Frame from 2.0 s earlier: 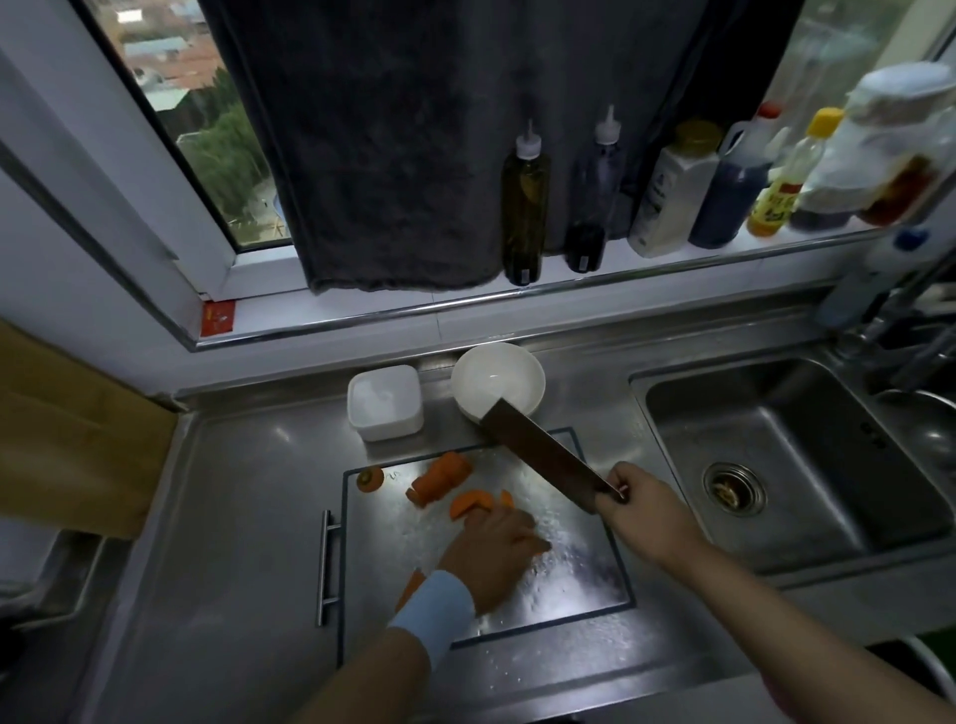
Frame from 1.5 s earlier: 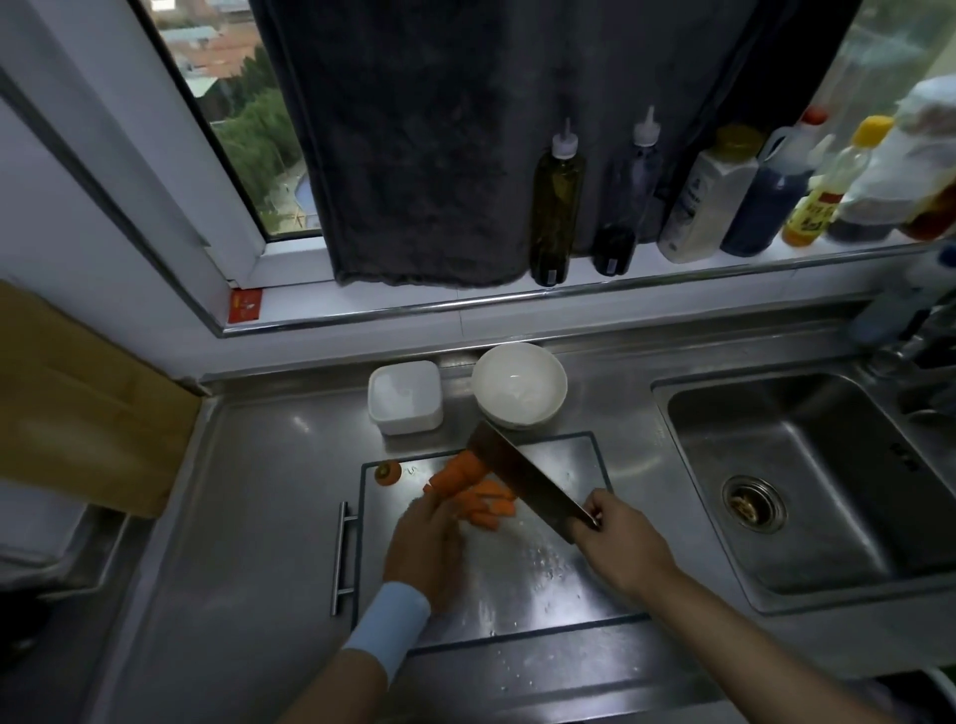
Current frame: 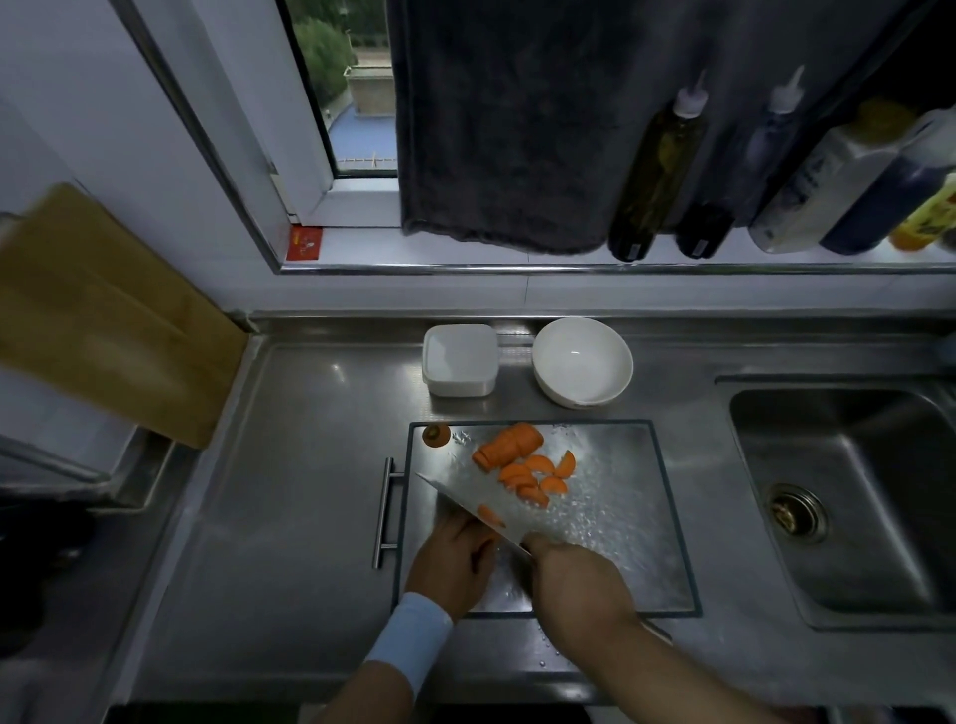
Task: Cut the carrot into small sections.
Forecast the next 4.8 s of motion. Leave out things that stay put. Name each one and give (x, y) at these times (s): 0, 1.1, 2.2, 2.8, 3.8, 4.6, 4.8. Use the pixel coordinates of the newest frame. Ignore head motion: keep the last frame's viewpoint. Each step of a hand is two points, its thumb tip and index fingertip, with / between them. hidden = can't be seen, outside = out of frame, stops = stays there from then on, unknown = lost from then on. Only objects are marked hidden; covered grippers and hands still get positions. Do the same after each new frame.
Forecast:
steel cleaver: (490, 511) (490, 490) (485, 500) (489, 512) (481, 517) (491, 535) (491, 535)
left hand: (493, 542)/(502, 518) (489, 545)/(494, 531) (490, 549)/(496, 530) (488, 549)/(490, 537) stops
right hand: (544, 565)/(524, 559) (533, 557)/(525, 553) (530, 562)/(523, 549) (536, 567)/(527, 563) (514, 570)/(517, 561) (524, 567)/(535, 575) (536, 578)/(538, 582)

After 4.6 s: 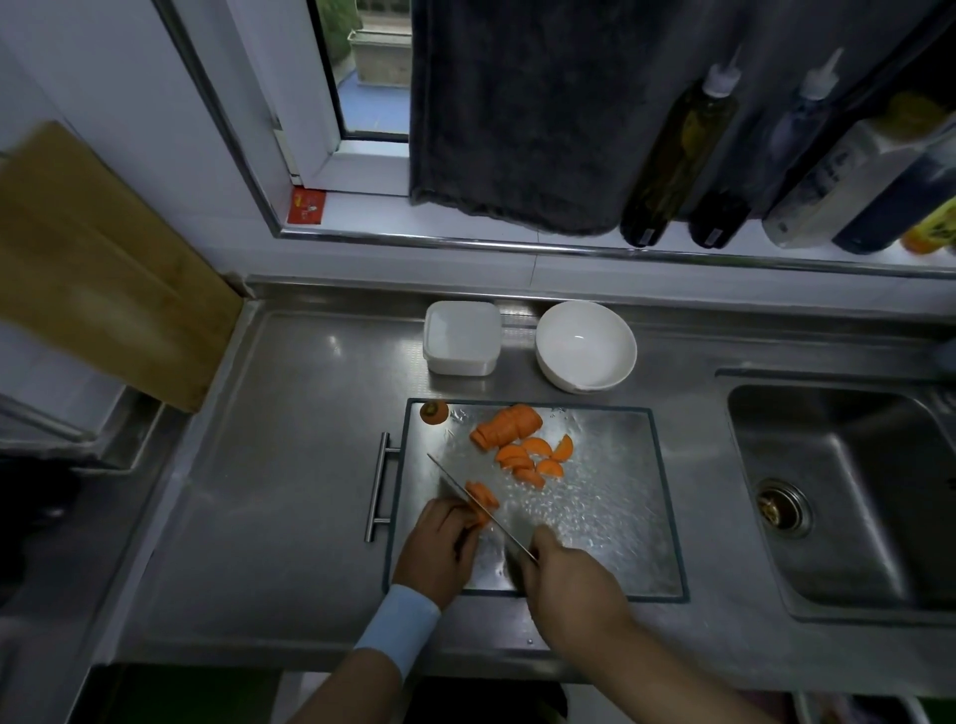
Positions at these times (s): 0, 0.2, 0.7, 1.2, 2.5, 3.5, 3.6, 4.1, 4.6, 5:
steel cleaver: (488, 514) (488, 514) (476, 497) (458, 489) (455, 493) (480, 526) (479, 525) (460, 508) (481, 510) (526, 429)
halved carrot section: (480, 503) (481, 504) (479, 503) (480, 501) (481, 500) (482, 501) (482, 500) (482, 502) (486, 495) (504, 481)
left hand: (478, 532)/(482, 520) (480, 532)/(483, 518) (479, 531)/(483, 520) (473, 531)/(484, 521) (470, 533)/(474, 527) (465, 533)/(468, 527) (466, 533)/(469, 528) (464, 535)/(466, 529) (464, 521)/(462, 520) (505, 515)/(511, 495)
right hand: (520, 547)/(530, 555) (531, 557)/(533, 562) (518, 552)/(515, 547) (500, 534)/(499, 529) (494, 543)/(496, 540) (536, 576)/(536, 578) (541, 582)/(534, 579) (503, 558)/(503, 556) (515, 544)/(527, 562) (553, 468)/(561, 490)

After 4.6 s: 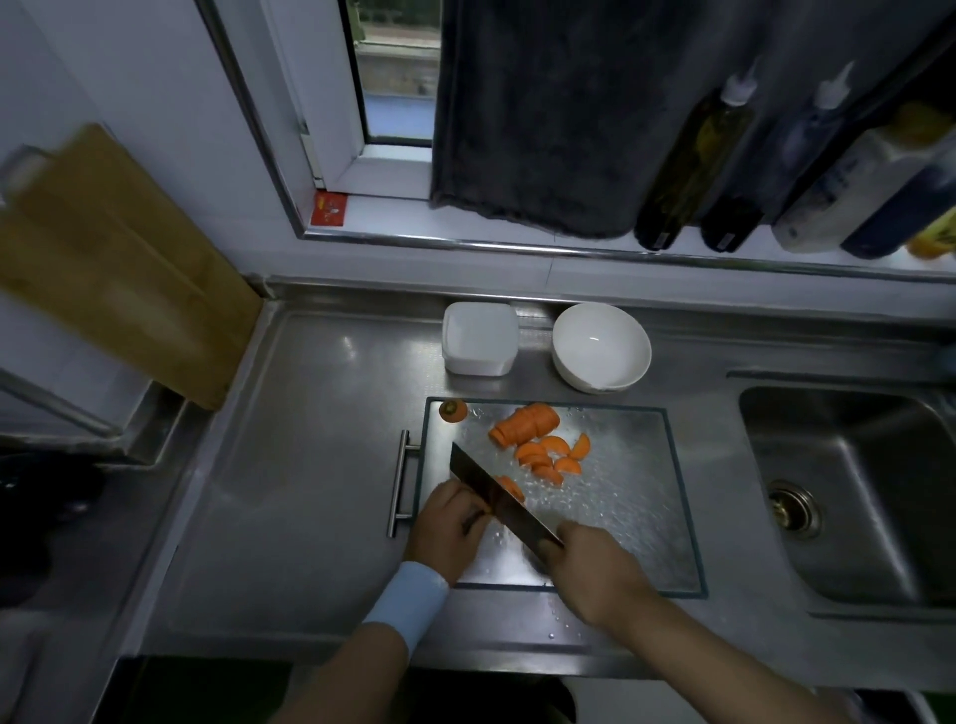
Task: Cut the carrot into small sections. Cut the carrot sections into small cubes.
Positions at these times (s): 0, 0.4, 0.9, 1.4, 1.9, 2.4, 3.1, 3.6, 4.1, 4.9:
steel cleaver: (505, 505) (549, 425) (596, 412) (621, 423) (628, 434) (639, 440) (639, 443) (635, 467) (639, 489) (624, 486)
halved carrot section: (503, 493) (520, 479) (447, 467) (460, 460) stops
half-moon carrot slices: (550, 458) (550, 458) (550, 458) (550, 458) (538, 451) (558, 485) (569, 490) (585, 503) (589, 510) (579, 507)
left hand: (486, 516)/(484, 515) (526, 511)/(531, 491) (537, 462)/(539, 449) (554, 474)/(554, 461) (606, 472)/(596, 473) (606, 468)/(604, 456) (592, 488)/(600, 473) (625, 512)/(618, 494) (605, 527)/(611, 522) (592, 528)/(603, 519)
right hand: (539, 538)/(550, 555) (576, 463)/(584, 484) (619, 450)/(627, 474) (645, 457)/(652, 478) (654, 468)/(661, 494) (664, 474)/(668, 499) (666, 477)/(671, 502) (666, 504)/(670, 528) (669, 527)/(677, 551) (653, 528)/(659, 550)

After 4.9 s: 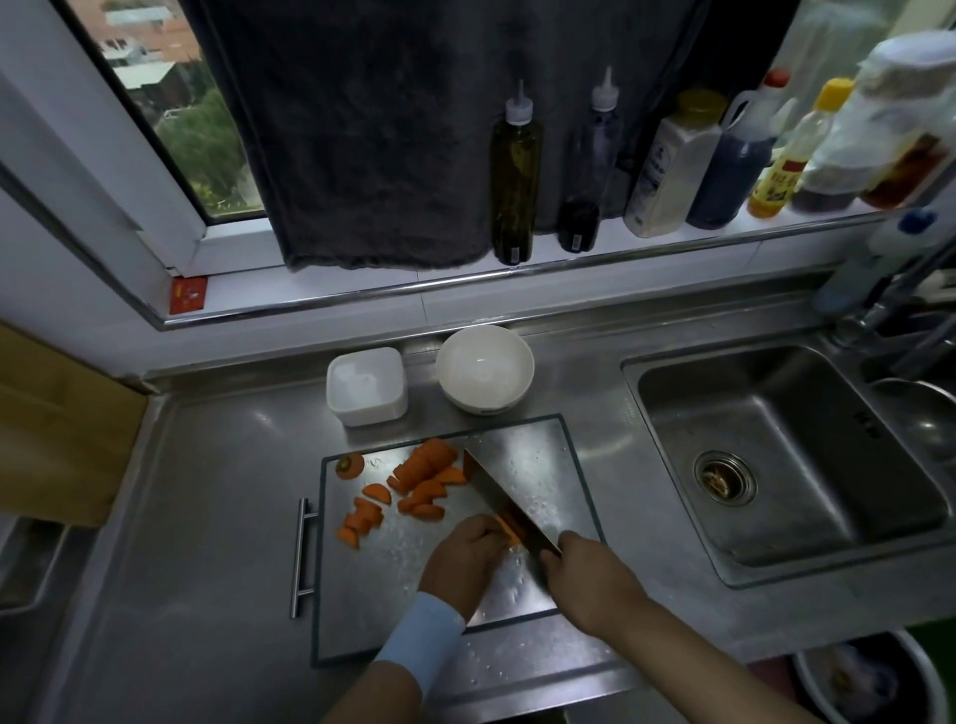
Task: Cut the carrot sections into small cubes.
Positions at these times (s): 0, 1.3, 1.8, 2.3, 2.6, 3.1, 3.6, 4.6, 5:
steel cleaver: (511, 508) (511, 504) (510, 501) (509, 496) (508, 494) (518, 502) (544, 476) (505, 495) (511, 517)
left hand: (500, 555)/(510, 543) (508, 533)/(522, 529) (518, 548)/(524, 541) (513, 557)/(522, 550) (511, 543)/(523, 539) (516, 540)/(520, 542) (525, 530)/(523, 527) (512, 536)/(514, 541) (509, 540)/(514, 537)
right hand: (544, 544)/(554, 565) (563, 564)/(563, 570) (564, 569)/(561, 561) (545, 552)/(552, 557) (543, 552)/(550, 557) (552, 550)/(568, 572) (577, 511)/(584, 525) (550, 534)/(555, 543) (569, 571)/(560, 560)

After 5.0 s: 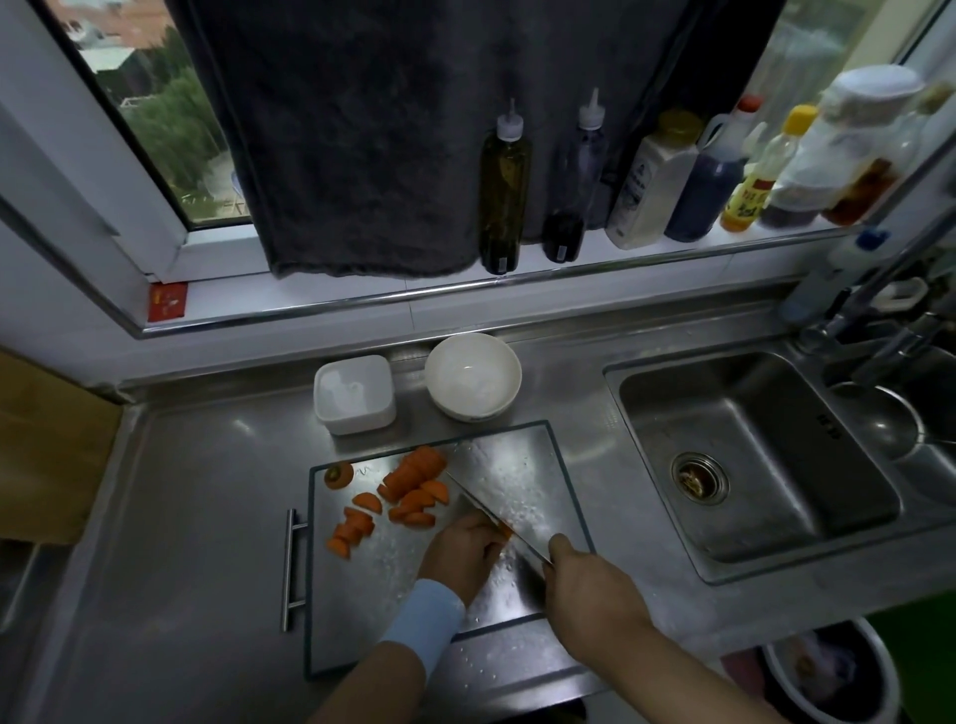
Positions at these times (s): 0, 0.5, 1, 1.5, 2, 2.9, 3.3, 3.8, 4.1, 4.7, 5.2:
steel cleaver: (503, 524) (493, 492) (507, 520) (506, 528) (492, 499) (499, 528) (487, 516) (495, 521) (495, 520) (494, 526) (485, 508)
right hand: (561, 575)/(552, 564) (536, 560)/(534, 556) (554, 564)/(557, 572) (560, 587)/(552, 578) (534, 562)/(534, 563) (544, 578)/(547, 578) (531, 573)/(531, 566) (537, 565)/(540, 573) (540, 569)/(543, 574) (536, 578)/(536, 576) (527, 562)/(532, 570)

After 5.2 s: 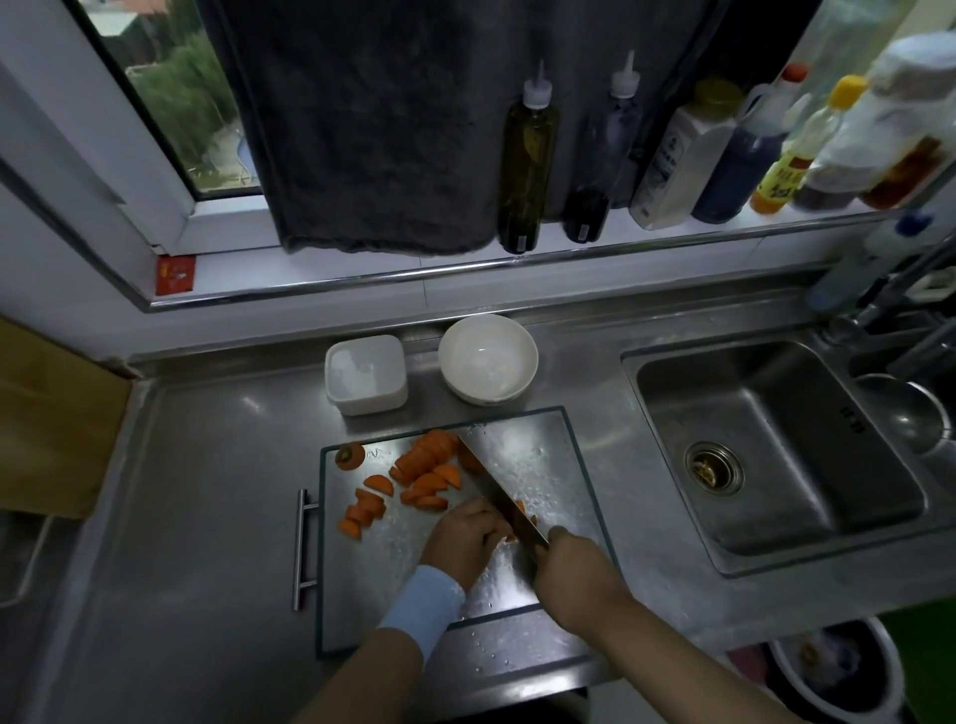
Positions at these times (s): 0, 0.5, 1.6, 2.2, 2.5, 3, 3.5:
steel cleaver: (500, 494) (513, 483) (523, 470) (522, 465) (522, 470) (522, 472) (516, 500)
half-moon carrot slices: (515, 522) (512, 525) hidden hidden hidden hidden (529, 482)
carrot slice: (426, 487) (426, 487) (436, 487) (476, 540) (480, 546) stops
carrot slice: (432, 503) (432, 503) (432, 503) (432, 503) (429, 505) (459, 528) (472, 539)
left hand: (503, 534)/(510, 533) (482, 508)/(491, 496) (447, 504)/(452, 493) (480, 523)/(475, 534) (431, 497)/(434, 484) (462, 530)/(469, 511) (479, 562)/(486, 538)
right hand: (542, 550)/(548, 558) (556, 519)/(562, 535) (561, 494)/(572, 511) (557, 496)/(566, 513) (558, 506)/(567, 522) (557, 508)/(565, 525) (552, 537)/(560, 558)

